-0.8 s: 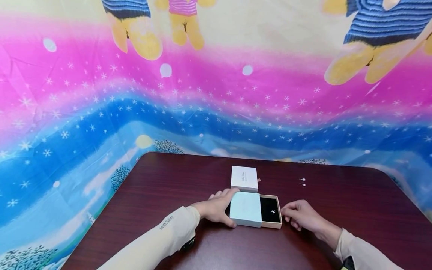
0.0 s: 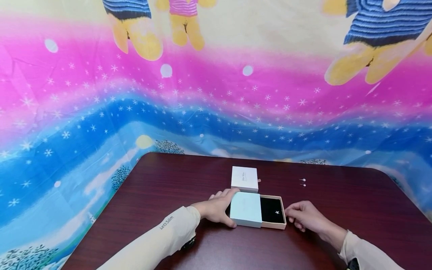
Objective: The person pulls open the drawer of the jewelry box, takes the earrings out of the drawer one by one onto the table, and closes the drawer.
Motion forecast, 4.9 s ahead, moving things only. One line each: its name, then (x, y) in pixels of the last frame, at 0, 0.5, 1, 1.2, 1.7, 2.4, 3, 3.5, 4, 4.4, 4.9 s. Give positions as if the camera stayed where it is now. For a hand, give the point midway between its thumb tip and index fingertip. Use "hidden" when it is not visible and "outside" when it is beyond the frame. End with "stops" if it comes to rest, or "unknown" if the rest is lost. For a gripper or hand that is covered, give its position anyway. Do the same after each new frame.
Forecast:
right hand: (287, 215) (289, 216) (291, 216) (292, 216) (295, 216) (296, 217) (295, 217) (295, 217) (297, 216) (299, 215) (302, 209)

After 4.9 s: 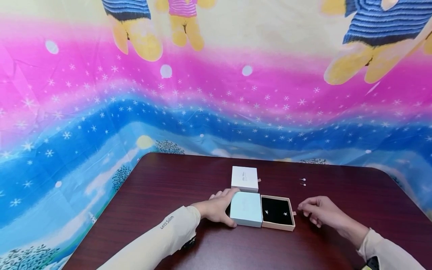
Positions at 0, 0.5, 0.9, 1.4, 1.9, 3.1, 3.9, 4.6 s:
right hand: (302, 209) (301, 202) (299, 202) (297, 203) (294, 205) (287, 208) (281, 208) (277, 211)

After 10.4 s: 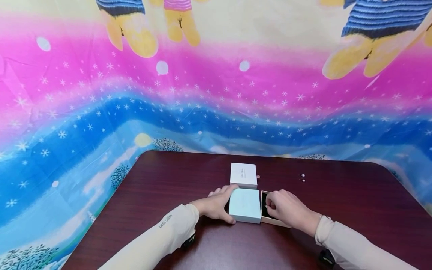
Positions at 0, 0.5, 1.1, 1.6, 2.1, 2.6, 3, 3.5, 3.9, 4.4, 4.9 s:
silver star earring: (267, 205) (267, 204) (268, 202) (270, 200) (274, 198) (278, 197) (282, 196) (286, 196) (289, 194) (293, 192) (297, 191)
right hand: (273, 209) (272, 208) (274, 207) (276, 205) (279, 202) (283, 200) (285, 199) (289, 198) (293, 197) (297, 195) (301, 194)

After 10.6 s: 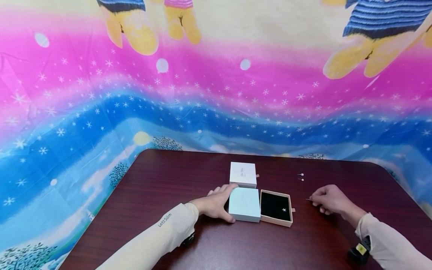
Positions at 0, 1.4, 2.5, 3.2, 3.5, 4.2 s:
right hand: (314, 201) (315, 197) (311, 194) (303, 194) (301, 196) (294, 201)

